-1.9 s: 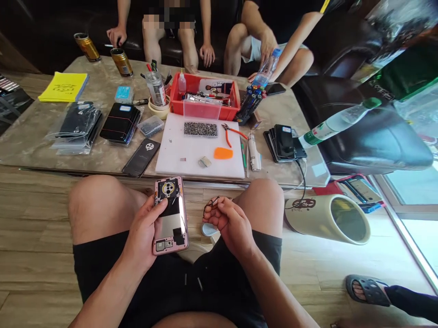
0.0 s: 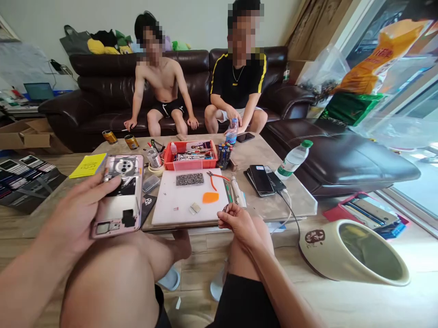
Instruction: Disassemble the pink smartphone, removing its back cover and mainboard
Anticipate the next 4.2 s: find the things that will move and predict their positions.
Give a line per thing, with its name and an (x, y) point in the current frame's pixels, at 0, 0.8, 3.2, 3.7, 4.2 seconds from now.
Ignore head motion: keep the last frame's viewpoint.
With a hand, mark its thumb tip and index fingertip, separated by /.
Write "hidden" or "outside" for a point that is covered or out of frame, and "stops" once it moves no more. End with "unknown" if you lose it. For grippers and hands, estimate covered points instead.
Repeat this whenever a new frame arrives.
pink smartphone without back cover: (119, 195) (170, 204) hidden hidden (167, 201)
left hand: (128, 185)/(127, 168) (172, 195)/(171, 192) unknown
right hand: (218, 213)/(227, 215) (214, 179)/(218, 190) (390, 245)/(395, 249) unknown

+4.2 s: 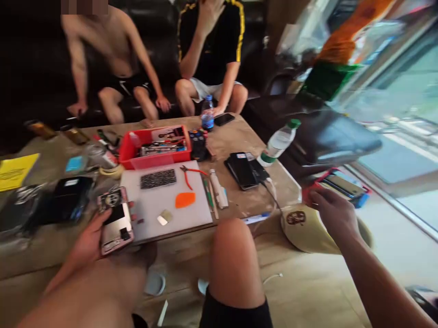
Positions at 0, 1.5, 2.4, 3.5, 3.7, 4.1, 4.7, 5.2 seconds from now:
pink smartphone without back cover: (115, 220) (114, 222) (115, 220) (133, 219) (132, 221) (132, 224) (133, 230) (128, 232)
white electric screwdriver: (218, 190) (218, 190) (218, 190) (218, 190) (224, 186) (196, 182) (124, 148) (129, 158)
left hand: (120, 212)/(126, 204) (102, 204)/(124, 200) (100, 201)/(130, 198) (133, 204)/(147, 205) (132, 204)/(147, 206) (133, 205)/(146, 208) (143, 204)/(152, 206) (140, 204)/(151, 203)
right hand: (304, 190)/(301, 190) (138, 213)/(142, 218) (165, 179)/(165, 179) (214, 175)/(218, 166) (206, 170)/(206, 165) (176, 184)/(174, 179) (122, 135)/(121, 153) (131, 152)/(120, 172)

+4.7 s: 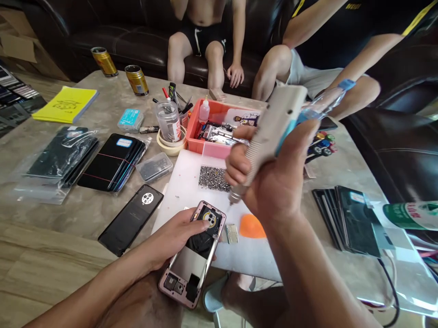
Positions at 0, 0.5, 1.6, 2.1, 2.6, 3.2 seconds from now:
pink smartphone without back cover: (194, 254) (187, 255) (186, 256) (186, 257) (185, 258) (185, 260)
white electric screwdriver: (270, 137) (237, 155) (243, 163) (246, 164) (237, 168) (234, 172)
left hand: (214, 220)/(219, 222) (209, 218)/(219, 218) (209, 220)/(218, 213) (208, 234)/(218, 218) (206, 235)/(216, 220) (204, 238)/(213, 221)
right hand: (309, 107)/(239, 140) (286, 154)/(216, 169) (287, 171)/(210, 180) (293, 166)/(215, 181) (252, 171)/(205, 188) (267, 171)/(208, 191)

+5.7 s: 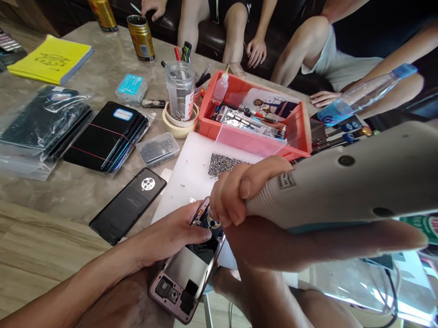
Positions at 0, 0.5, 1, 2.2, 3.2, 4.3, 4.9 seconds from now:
white electric screwdriver: hidden (341, 171) (327, 166) (403, 184) (376, 185) (381, 187) (375, 182)

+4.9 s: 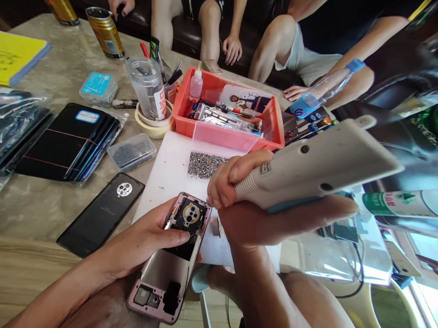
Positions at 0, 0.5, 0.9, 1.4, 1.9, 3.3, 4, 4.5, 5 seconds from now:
white electric screwdriver: (308, 169) (289, 170) (301, 167) hidden hidden hidden (262, 174) (264, 169) hidden
left hand: (196, 235)/(204, 208) (196, 235)/(201, 209) (196, 236)/(204, 211) (196, 236)/(204, 212) (195, 238)/(200, 217) (196, 237)/(203, 213) (194, 238)/(199, 220) (195, 239)/(204, 216) (193, 240)/(204, 212)

